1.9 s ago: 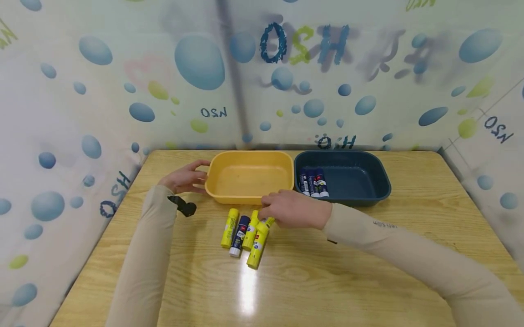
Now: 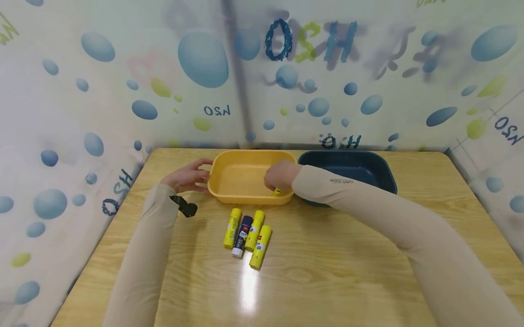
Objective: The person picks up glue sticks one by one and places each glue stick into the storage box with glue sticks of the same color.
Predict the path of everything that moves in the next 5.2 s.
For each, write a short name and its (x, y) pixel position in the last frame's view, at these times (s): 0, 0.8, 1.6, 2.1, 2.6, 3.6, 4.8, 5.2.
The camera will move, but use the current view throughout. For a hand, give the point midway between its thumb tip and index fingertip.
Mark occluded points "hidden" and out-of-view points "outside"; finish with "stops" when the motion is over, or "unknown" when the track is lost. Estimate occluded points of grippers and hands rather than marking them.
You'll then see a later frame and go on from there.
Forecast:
yellow glue stick: (278, 190) hidden (289, 182) stops
left hand: (209, 169) (209, 170) (210, 171) (209, 172) (209, 172) (209, 171) (201, 189) (205, 203)
right hand: (276, 189) (278, 190) (316, 178) (357, 174) (386, 166) (382, 168) stops

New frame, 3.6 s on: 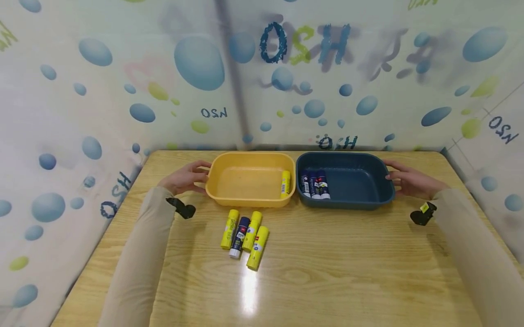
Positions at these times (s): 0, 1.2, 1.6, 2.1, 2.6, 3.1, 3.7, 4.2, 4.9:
left hand: (206, 173) (199, 190) (203, 204) (221, 220) (225, 230) stops

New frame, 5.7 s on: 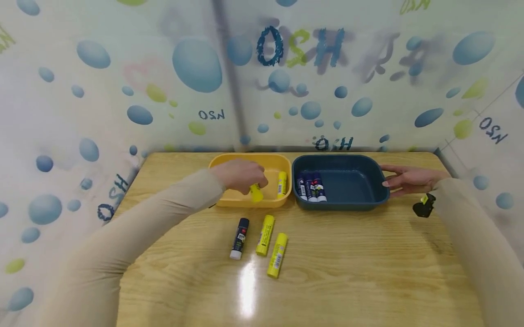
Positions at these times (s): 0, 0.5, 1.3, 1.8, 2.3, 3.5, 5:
yellow glue stick: (255, 191) (265, 188) (270, 194) (270, 194) (261, 192) (271, 186) (271, 186)
left hand: (247, 191) (259, 185) (267, 189) (267, 189) (263, 186) (249, 197) (263, 235)

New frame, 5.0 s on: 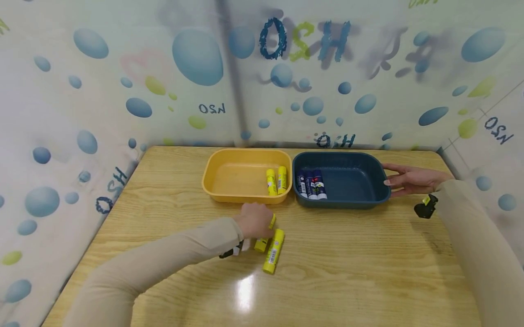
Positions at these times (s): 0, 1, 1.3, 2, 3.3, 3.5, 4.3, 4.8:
yellow glue stick: (265, 234) (265, 229) (261, 223) (250, 192) (244, 178) (244, 178) (250, 174) (259, 176)
left hand: (262, 233) (266, 231) (264, 224) (253, 192) (245, 177) (245, 176) (250, 173) (257, 176)

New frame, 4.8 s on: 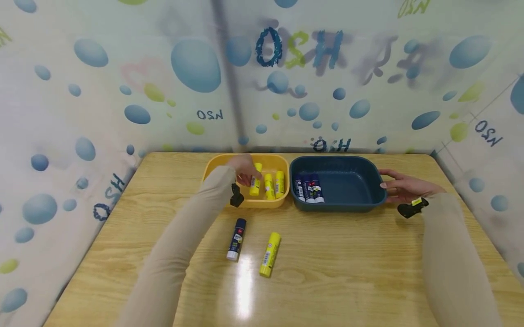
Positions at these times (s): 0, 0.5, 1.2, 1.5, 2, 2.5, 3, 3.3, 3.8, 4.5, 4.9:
left hand: (254, 180) (254, 178) (258, 181) (261, 182) (258, 173) (255, 173) (252, 172) (253, 175) (252, 184) (239, 211) (234, 226)

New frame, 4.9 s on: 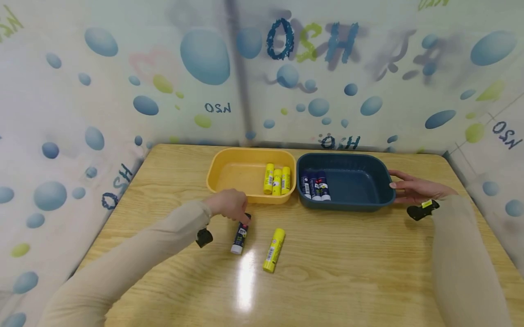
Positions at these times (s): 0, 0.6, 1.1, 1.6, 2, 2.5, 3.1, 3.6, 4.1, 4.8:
dark blue glue stick: (241, 234) (241, 233) (242, 233) (250, 226) (268, 217) (291, 200) (315, 181) (330, 179) (338, 181) (343, 190)
left hand: (240, 221) (239, 230) (241, 231) (248, 226) (266, 217) (289, 200) (313, 181) (330, 171) (337, 172) (342, 182)

